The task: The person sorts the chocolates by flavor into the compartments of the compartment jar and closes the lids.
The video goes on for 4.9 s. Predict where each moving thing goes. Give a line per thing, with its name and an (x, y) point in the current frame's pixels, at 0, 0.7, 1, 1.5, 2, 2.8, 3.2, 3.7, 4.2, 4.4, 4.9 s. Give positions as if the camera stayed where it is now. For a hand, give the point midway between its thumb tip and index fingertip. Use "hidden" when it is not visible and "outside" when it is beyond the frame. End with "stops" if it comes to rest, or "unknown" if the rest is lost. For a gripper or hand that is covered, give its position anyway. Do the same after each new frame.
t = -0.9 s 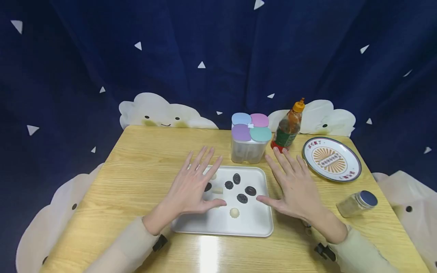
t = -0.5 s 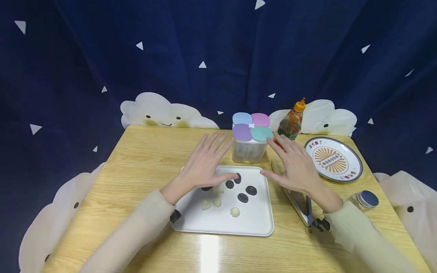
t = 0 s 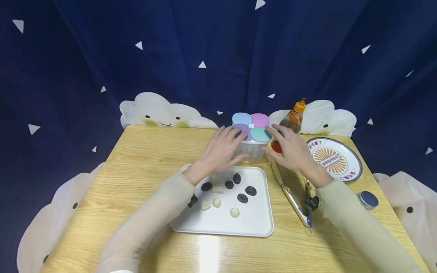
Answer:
clear compartment jar with pastel lids: (250, 140) (250, 139) (246, 139) (241, 138) stops
left hand: (249, 144) (248, 136) (240, 135) (231, 130) (237, 138) (239, 135) (236, 132) (236, 123) stops
right hand: (267, 139) (263, 136) (258, 138) (250, 139) (248, 139) (247, 136) (250, 132) (253, 125) (255, 122) (260, 125) (285, 161)

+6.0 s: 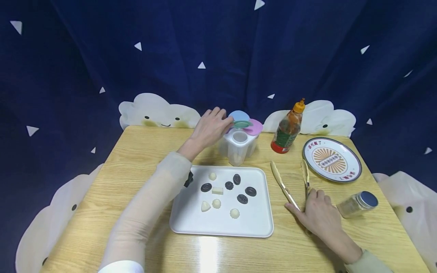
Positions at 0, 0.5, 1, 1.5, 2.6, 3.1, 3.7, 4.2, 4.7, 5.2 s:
metal tongs with cream tips: (297, 192) (295, 189) (294, 183) (294, 176) (295, 184) (287, 196) (280, 198) (279, 190) (278, 159) (272, 143)
oval dark chocolate: (251, 191) (251, 191) (251, 191) (251, 191) (251, 191) (251, 191) (251, 190) (250, 182) (246, 148) (241, 134)
right hand: (301, 203) (302, 201) (306, 192) (306, 186) (308, 189) (304, 202) (298, 204) (298, 196) (298, 166) (291, 150)

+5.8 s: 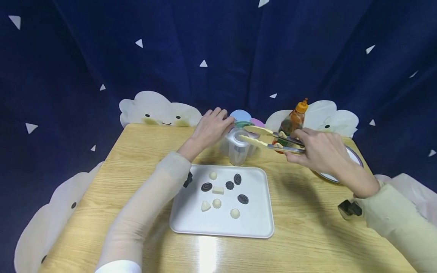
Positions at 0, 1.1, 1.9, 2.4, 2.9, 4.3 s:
metal tongs with cream tips: (272, 141) (277, 183) (273, 204) (273, 205) (273, 197) (273, 142)
oval dark chocolate: (243, 199) (243, 199) (243, 199) (243, 197) (243, 189) (243, 133)
right hand: (291, 148) (296, 189) (292, 208) (291, 210) (290, 203) (292, 149)

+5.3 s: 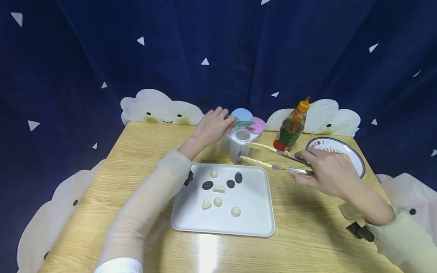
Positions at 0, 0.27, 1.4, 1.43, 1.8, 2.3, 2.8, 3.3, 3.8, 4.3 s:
metal tongs with cream tips: (277, 159) (273, 172) (266, 183) (266, 183) (267, 183) (274, 179) (279, 156) (275, 142) (276, 142) (277, 162)
oval dark chocolate: (238, 177) (238, 177) (238, 177) (238, 177) (240, 176) (244, 172) (246, 145) (244, 133) hidden hidden
right hand: (295, 166) (290, 178) (282, 186) (282, 186) (283, 187) (291, 184) (299, 162) (293, 148) (294, 149) (293, 168)

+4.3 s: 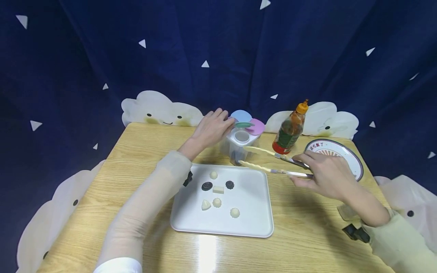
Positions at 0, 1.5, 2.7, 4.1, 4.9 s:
metal tongs with cream tips: (276, 163) (258, 190) (273, 144) (254, 174) (235, 178)
small round dark chocolate: (229, 185) (229, 184) (242, 136) hidden hidden
right hand: (291, 170) (273, 193) (292, 152) (271, 178) (249, 178)

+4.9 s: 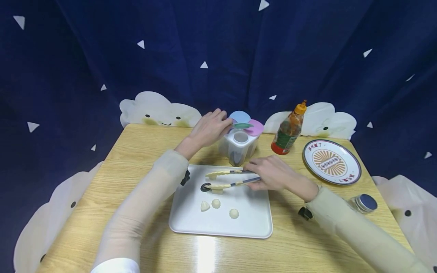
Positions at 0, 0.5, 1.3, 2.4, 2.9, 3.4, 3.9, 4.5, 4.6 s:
metal tongs with cream tips: (234, 178) (231, 179) (225, 180) (240, 178) (264, 158) (270, 138) (272, 140) (276, 158) (277, 161)
oval dark chocolate: (206, 187) (206, 187) (206, 187) (217, 181) (236, 157) (241, 135) hidden hidden hidden
right hand: (248, 178) (245, 179) (239, 179) (257, 179) (282, 162) (288, 145) (290, 145) (293, 162) (294, 166)

